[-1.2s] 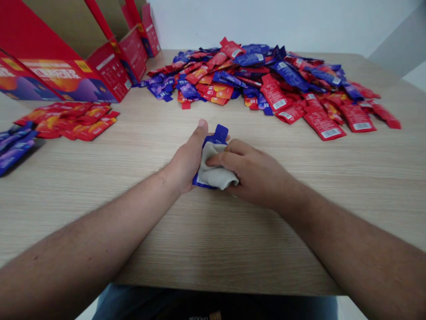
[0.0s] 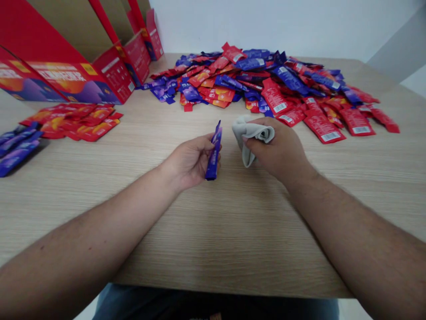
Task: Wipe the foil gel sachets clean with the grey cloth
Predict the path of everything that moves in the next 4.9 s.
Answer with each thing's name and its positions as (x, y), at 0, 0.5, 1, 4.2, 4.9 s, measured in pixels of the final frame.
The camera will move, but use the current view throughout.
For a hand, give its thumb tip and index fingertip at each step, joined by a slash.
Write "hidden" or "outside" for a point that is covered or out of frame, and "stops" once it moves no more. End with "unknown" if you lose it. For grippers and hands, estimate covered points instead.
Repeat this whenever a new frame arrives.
blue foil gel sachet: (214, 153) (211, 153) (218, 159) hidden (15, 149)
grey cloth: (250, 139) (227, 152) (231, 150) (251, 148) (248, 147)
left hand: (216, 147)/(221, 137) (214, 133)/(226, 138) (210, 126)/(233, 139) unknown
right hand: (244, 137)/(244, 131) (230, 164)/(222, 148) (230, 171)/(219, 156) (244, 146)/(244, 141) (243, 145)/(241, 141)

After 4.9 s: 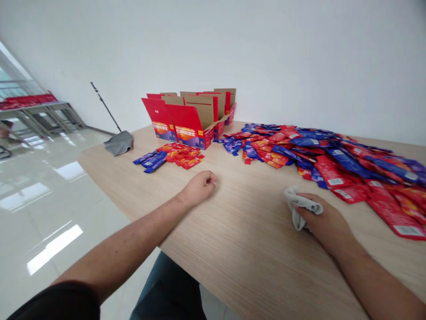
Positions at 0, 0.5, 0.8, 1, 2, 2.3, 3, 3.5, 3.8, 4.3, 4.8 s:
grey cloth: (300, 207) (307, 200) (303, 199) (303, 198) (314, 194) (312, 196) (312, 197) (287, 203) (287, 203) (273, 216) (286, 202)
red foil gel sachet: hidden hidden (274, 158) (277, 158) (276, 204) (271, 212) (271, 197) (273, 209) (272, 207) (273, 205) (272, 204)
left hand: (212, 184)/(214, 183) (257, 184)/(260, 182) (265, 173)/(266, 170) (273, 169)/(271, 163) (259, 207)/(261, 206) (253, 212)/(255, 203) (278, 207)/(272, 197) (272, 189)/(282, 199) (271, 188)/(282, 203) (268, 185)/(281, 198) (270, 185)/(283, 203)
right hand: (295, 204)/(293, 199) (303, 195)/(301, 194) (301, 196)/(298, 193) (300, 195)/(298, 194) (310, 190)/(309, 191) (309, 191)/(309, 192) (308, 192)/(306, 192) (287, 215)/(281, 195) (283, 219)/(276, 201) (278, 223)/(270, 205) (283, 218)/(276, 200)

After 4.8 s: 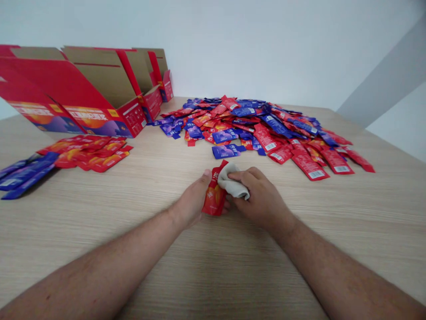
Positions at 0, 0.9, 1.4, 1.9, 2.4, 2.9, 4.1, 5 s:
grey cloth: (232, 181) (225, 193) (230, 185) (227, 195) (231, 185) (222, 197) (229, 183) (224, 194)

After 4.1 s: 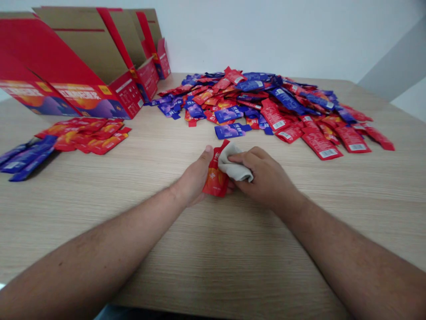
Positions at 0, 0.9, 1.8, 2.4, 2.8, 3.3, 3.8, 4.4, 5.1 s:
grey cloth: (233, 164) (227, 174) (234, 162) (236, 160) (235, 161) (229, 167) (239, 157) (235, 159) (234, 153)
right hand: (232, 181)/(224, 164) (231, 182)/(220, 164) (235, 177)/(225, 159) (237, 176)/(227, 158) (236, 177)/(225, 158) (234, 178)/(224, 160) (238, 173)/(229, 154) (237, 172)/(228, 152) (236, 164)/(227, 148)

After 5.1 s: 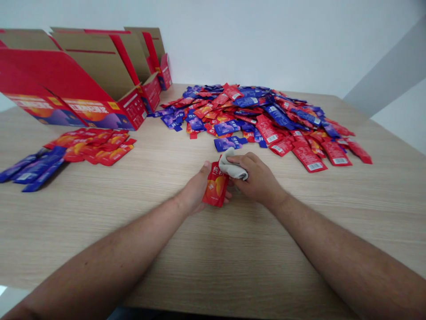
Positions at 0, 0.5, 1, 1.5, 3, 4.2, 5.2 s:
grey cloth: (232, 165) (233, 169) (229, 173) (235, 167) (229, 172) (219, 188) (224, 182)
red foil gel sachet: (216, 184) (217, 186) (215, 188) (215, 189) (214, 190) (209, 187) (215, 173)
left hand: (207, 162)/(228, 174) (208, 161)/(228, 178) (210, 161)/(229, 181) (209, 160)/(230, 183) (208, 161)/(228, 181) (207, 158)/(222, 168) (212, 164)/(224, 165)
right hand: (233, 175)/(225, 161) (233, 180)/(226, 163) (232, 182)/(224, 165) (233, 179)/(226, 162) (232, 182)/(224, 164) (223, 198)/(213, 181) (224, 192)/(216, 180)

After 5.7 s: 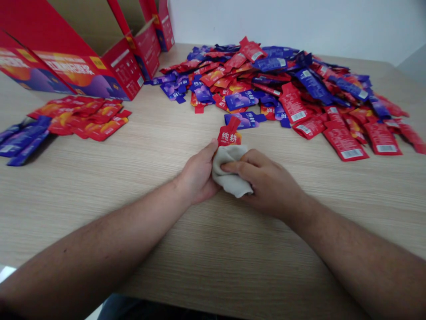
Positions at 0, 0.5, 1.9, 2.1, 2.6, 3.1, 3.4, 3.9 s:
grey cloth: (230, 172) (238, 161) (246, 152) (231, 173) (237, 165) (233, 173) (241, 157) (231, 170)
red foil gel sachet: (228, 148) (227, 150) (223, 159) (220, 155) (219, 151) (221, 152) (225, 157) (222, 164)
left hand: (219, 141)/(242, 144) (220, 138)/(247, 143) (220, 141)/(236, 143) (219, 142)/(236, 143) (216, 141)/(235, 138) (217, 141)/(233, 140) (224, 144)/(238, 146) (218, 140)/(242, 148)
right hand: (233, 183)/(223, 167) (236, 175)/(227, 158) (244, 168)/(237, 150) (235, 185)/(223, 168) (238, 181)/(227, 164) (236, 181)/(226, 166) (239, 172)/(232, 154) (232, 182)/(221, 164)

